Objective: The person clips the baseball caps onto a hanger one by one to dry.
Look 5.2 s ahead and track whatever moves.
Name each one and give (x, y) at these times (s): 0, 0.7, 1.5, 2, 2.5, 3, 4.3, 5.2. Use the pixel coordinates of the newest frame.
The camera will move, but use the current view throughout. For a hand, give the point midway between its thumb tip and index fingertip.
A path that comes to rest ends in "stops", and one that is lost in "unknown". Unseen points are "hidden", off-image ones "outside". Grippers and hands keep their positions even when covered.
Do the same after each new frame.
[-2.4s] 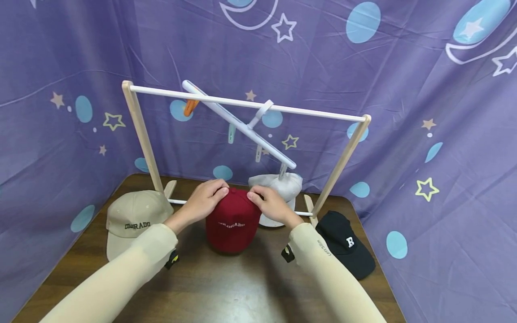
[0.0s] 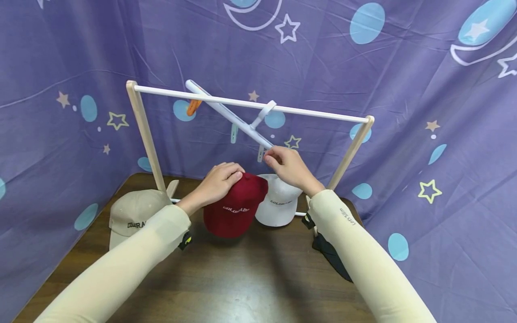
red baseball cap: (234, 206) (235, 206) (238, 206) (241, 205) (244, 202) (246, 200) (247, 197) (249, 195)
left hand: (238, 175) (238, 173) (239, 174) (238, 172) (242, 169) (245, 167) (248, 162) (248, 161)
right hand: (259, 158) (254, 142) (252, 149) (253, 150) stops

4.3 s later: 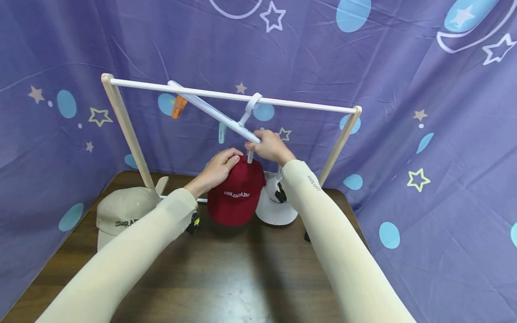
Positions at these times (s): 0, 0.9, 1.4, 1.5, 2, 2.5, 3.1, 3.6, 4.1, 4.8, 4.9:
red baseball cap: (236, 192) (237, 190) (236, 190) (236, 190) (235, 191) (237, 190) (234, 189) (237, 178) stops
left hand: (236, 156) (237, 155) (236, 156) (236, 156) (236, 156) (232, 156) (226, 156) (222, 158) (205, 163) (180, 171) (176, 172)
right hand: (243, 145) (244, 146) (243, 146) (243, 146) (244, 147) (245, 148) (246, 150) (252, 145) (255, 148) (245, 172) (244, 174)

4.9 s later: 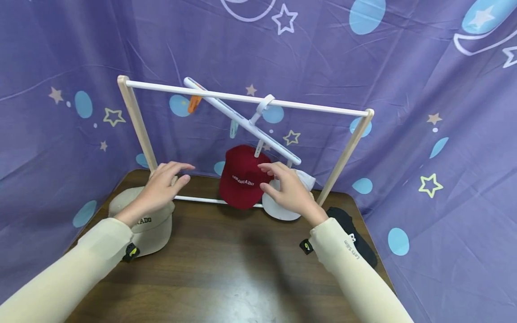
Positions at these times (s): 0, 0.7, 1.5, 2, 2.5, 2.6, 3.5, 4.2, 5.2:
beige baseball cap: (147, 224) (147, 224) (147, 224) (147, 224) (147, 224) (140, 222) (141, 226) (150, 227) (162, 231)
left hand: (187, 172) (163, 175) (140, 181) (130, 182) (123, 184) (123, 185) (123, 193) (137, 194) (153, 199)
right hand: (254, 176) (246, 191) (233, 202) (225, 206) (221, 210) (220, 211) (218, 213) (215, 212) (211, 212)

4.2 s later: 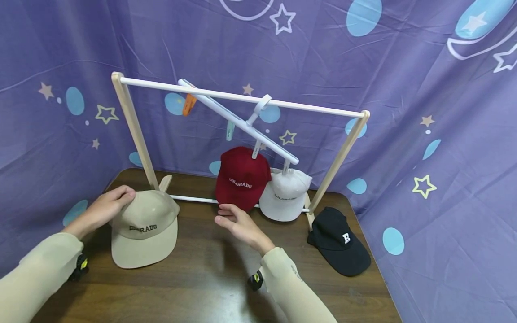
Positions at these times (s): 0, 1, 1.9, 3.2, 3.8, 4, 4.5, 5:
beige baseball cap: (145, 228) (157, 232) (175, 236) (194, 241) (199, 238) (201, 234) (207, 224) (213, 210)
left hand: (130, 194) (148, 199) (171, 207) (185, 211) (185, 208) (187, 205) (191, 195) (198, 177)
right hand: (211, 212) (207, 213) (198, 210) (201, 218) (204, 216) (206, 213) (210, 203) (217, 187)

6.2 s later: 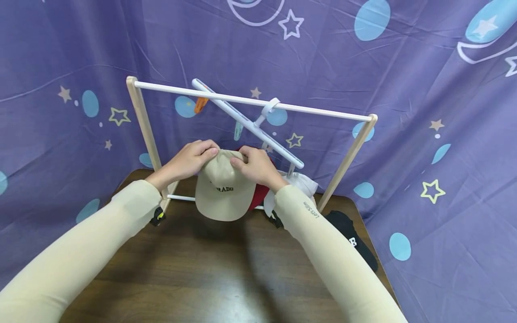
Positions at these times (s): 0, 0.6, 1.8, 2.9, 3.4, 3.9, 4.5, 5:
beige baseball cap: (225, 186) (225, 184) (228, 188) (231, 191) (231, 192) (232, 190) (233, 188) (236, 189)
pale blue clip hanger: (248, 124) (249, 124) (251, 126) (254, 135) stops
left hand: (213, 151) (215, 146) (219, 151) (221, 159) (221, 158) (222, 155) (224, 151) (226, 152)
right hand: (228, 160) (230, 129) (232, 124) (234, 137) stops

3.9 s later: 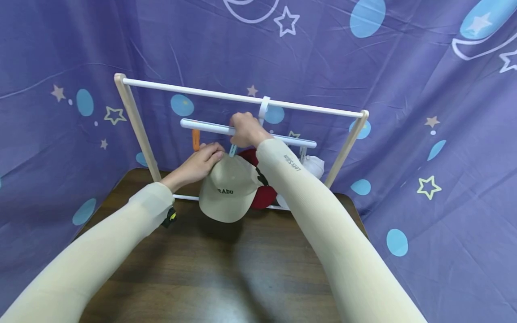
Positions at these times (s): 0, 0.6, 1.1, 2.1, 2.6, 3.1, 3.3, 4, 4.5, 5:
beige baseball cap: (229, 188) (230, 187) (233, 187) (239, 187) (240, 187) (238, 184) (239, 183) stops
left hand: (218, 154) (221, 149) (223, 150) (224, 154) (222, 153) (214, 151) (212, 153) (216, 180) (236, 199) (253, 209)
right hand: (226, 135) (228, 138) (228, 136) (230, 140) (230, 135) (253, 142) (266, 146) (298, 170) (314, 186) (324, 196)

